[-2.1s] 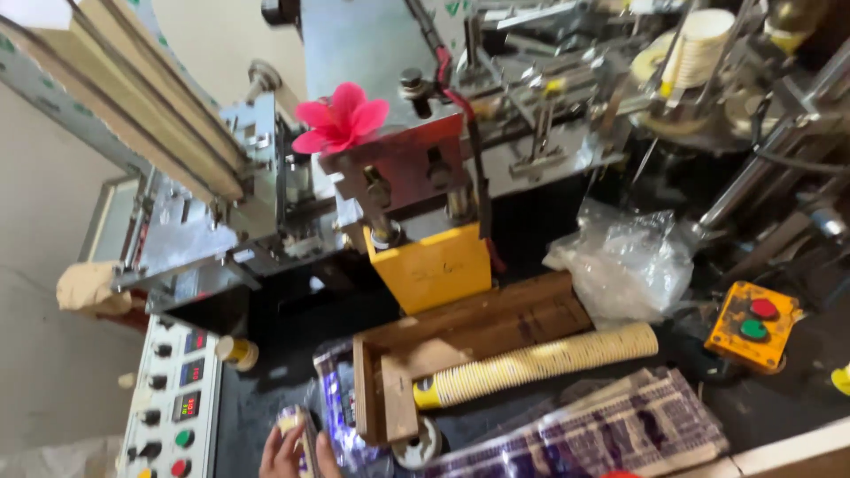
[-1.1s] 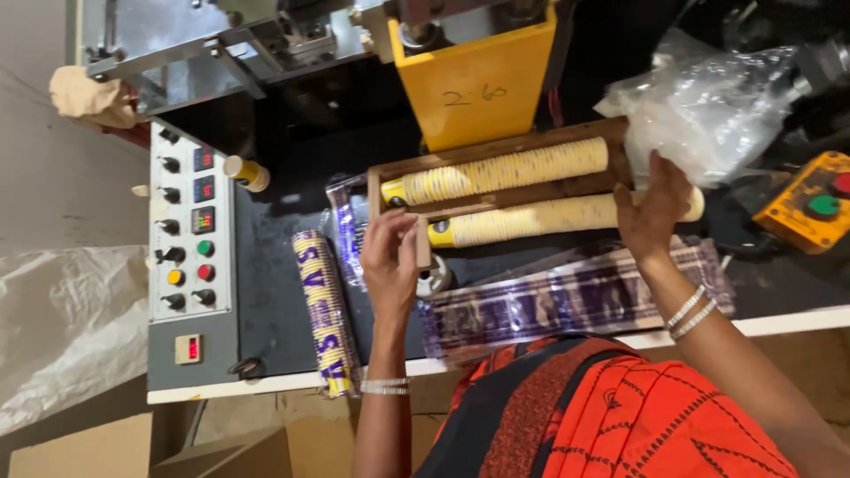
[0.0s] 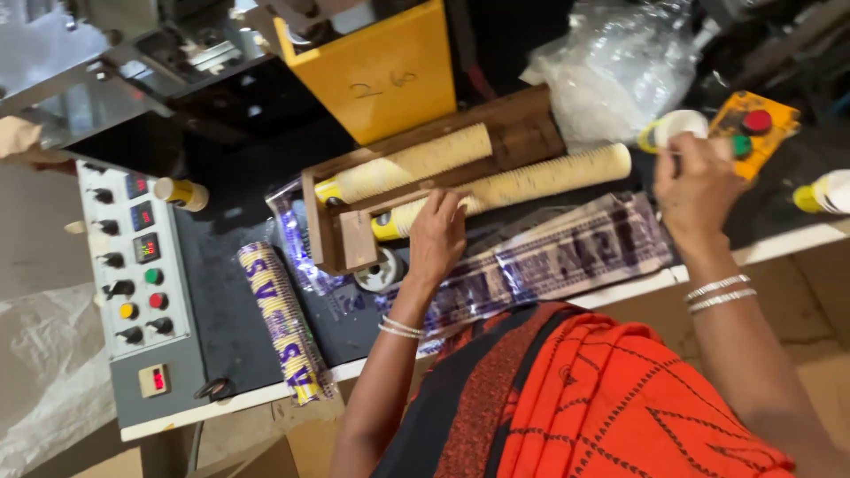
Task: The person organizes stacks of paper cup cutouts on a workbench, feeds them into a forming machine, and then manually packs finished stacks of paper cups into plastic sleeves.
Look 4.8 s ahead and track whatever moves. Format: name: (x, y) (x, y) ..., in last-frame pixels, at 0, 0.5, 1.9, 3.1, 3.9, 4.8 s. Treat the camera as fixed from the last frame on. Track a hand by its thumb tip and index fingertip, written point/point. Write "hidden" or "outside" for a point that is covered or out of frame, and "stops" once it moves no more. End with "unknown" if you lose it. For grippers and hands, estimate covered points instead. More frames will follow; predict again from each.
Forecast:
stack of yellow paper cups: (404, 165) (404, 165) (404, 165) (404, 165) (523, 272) (505, 302)
stack of yellow paper cups: (502, 190) (482, 401) stops
purple printed plastic sleeve: hidden (530, 276) (546, 322) (457, 283) (416, 245) (496, 288)
left hand: (465, 209)/(468, 189) (518, 310)/(523, 273) (544, 314)/(545, 304) (407, 226)/(405, 228) (411, 207)/(406, 203) (534, 450)/(535, 445)
right hand: (666, 149)/(674, 151) (638, 180)/(665, 162) (561, 315)/(561, 301) (501, 252)/(504, 260) (510, 232)/(478, 209) (578, 327)/(555, 326)

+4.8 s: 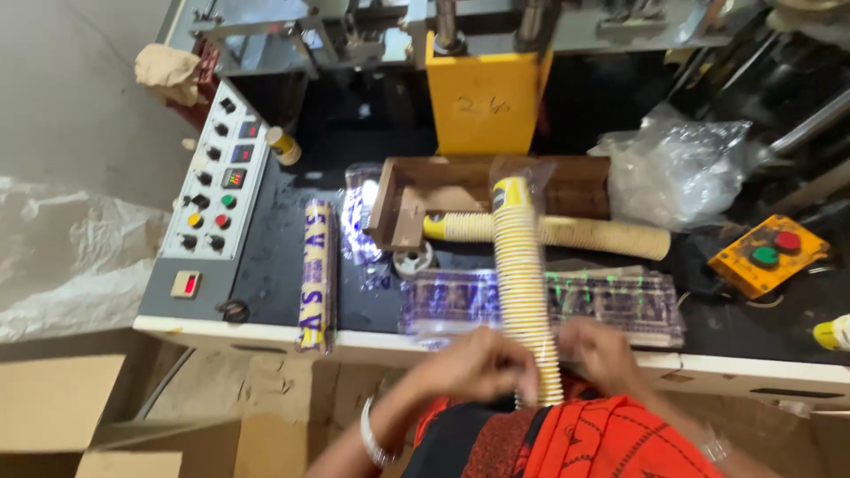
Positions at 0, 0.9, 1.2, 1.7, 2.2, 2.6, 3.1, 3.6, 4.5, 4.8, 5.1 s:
stack of yellow paper cups: (523, 289) (585, 191) (576, 309) (609, 246) (659, 258) (722, 346) outside (673, 235) (583, 236) (579, 235) (547, 300)
purple printed plastic sleeve: (521, 272) (586, 187) (597, 272) (625, 243) (675, 252) (730, 337) outside (670, 229) (586, 229) (581, 232) (550, 300)
left hand: (532, 389)/(533, 388) (747, 289)/(737, 271) (533, 147)/(576, 122) (586, 177)/(599, 120) (637, 261)/(698, 196) (635, 332)/(634, 334) (640, 112)/(657, 150) (701, 137)/(732, 120) (594, 221)/(585, 204) (554, 207)/(542, 206) (534, 263)/(529, 240)
right hand: (578, 337)/(558, 331) (667, 280)/(679, 240) (695, 225)/(695, 202) (672, 197)/(671, 195) (729, 232)/(707, 220) (786, 264)/(774, 261) (739, 133)/(737, 110) (797, 164)/(773, 152) (612, 225)/(621, 223) (545, 280)/(578, 196) (572, 264)/(568, 231)

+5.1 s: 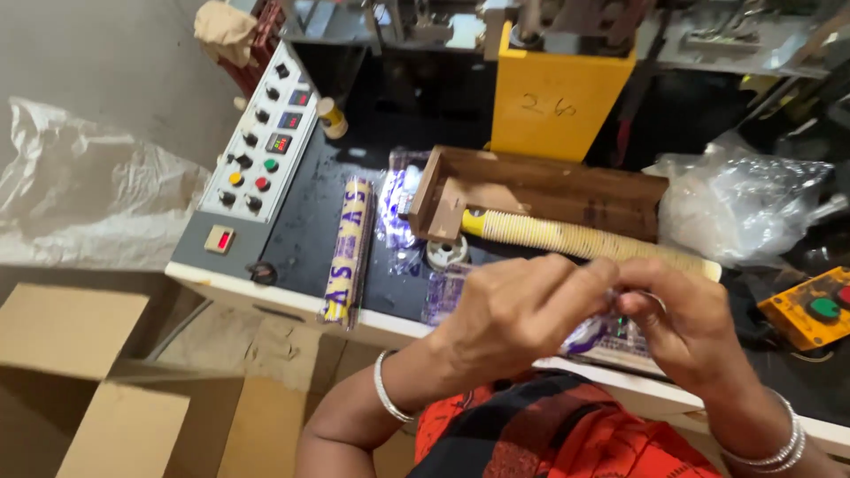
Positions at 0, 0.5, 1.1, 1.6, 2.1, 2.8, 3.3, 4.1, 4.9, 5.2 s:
stack of yellow paper cups: (584, 332) (504, 264) (272, 276) stops
stack of yellow paper cups: (591, 243) (591, 243) (591, 243) (620, 180) (586, 156) (534, 176) (511, 190) stops
purple printed plastic sleeve: (584, 332) (504, 264) (272, 276) stops
short stack of yellow paper cups: hidden hidden hidden hidden hidden (659, 252) (515, 237) stops
left hand: (599, 291)/(600, 266) (479, 388)/(451, 277) (412, 235)/(423, 219) (462, 225)/(477, 196) (532, 217)/(545, 186) (550, 229)/(575, 205) (559, 346)/(579, 303) (611, 293)/(618, 282) (624, 310)/(626, 306) (605, 313)/(608, 298)
right hand: (630, 298)/(623, 265) (603, 218)/(590, 242) (681, 287)/(693, 295) (693, 251)/(691, 249) (619, 227)/(654, 203) (633, 274)/(663, 260) (648, 320)/(676, 295) (641, 317)/(648, 312) (629, 329)/(637, 338) (644, 321)/(645, 311)

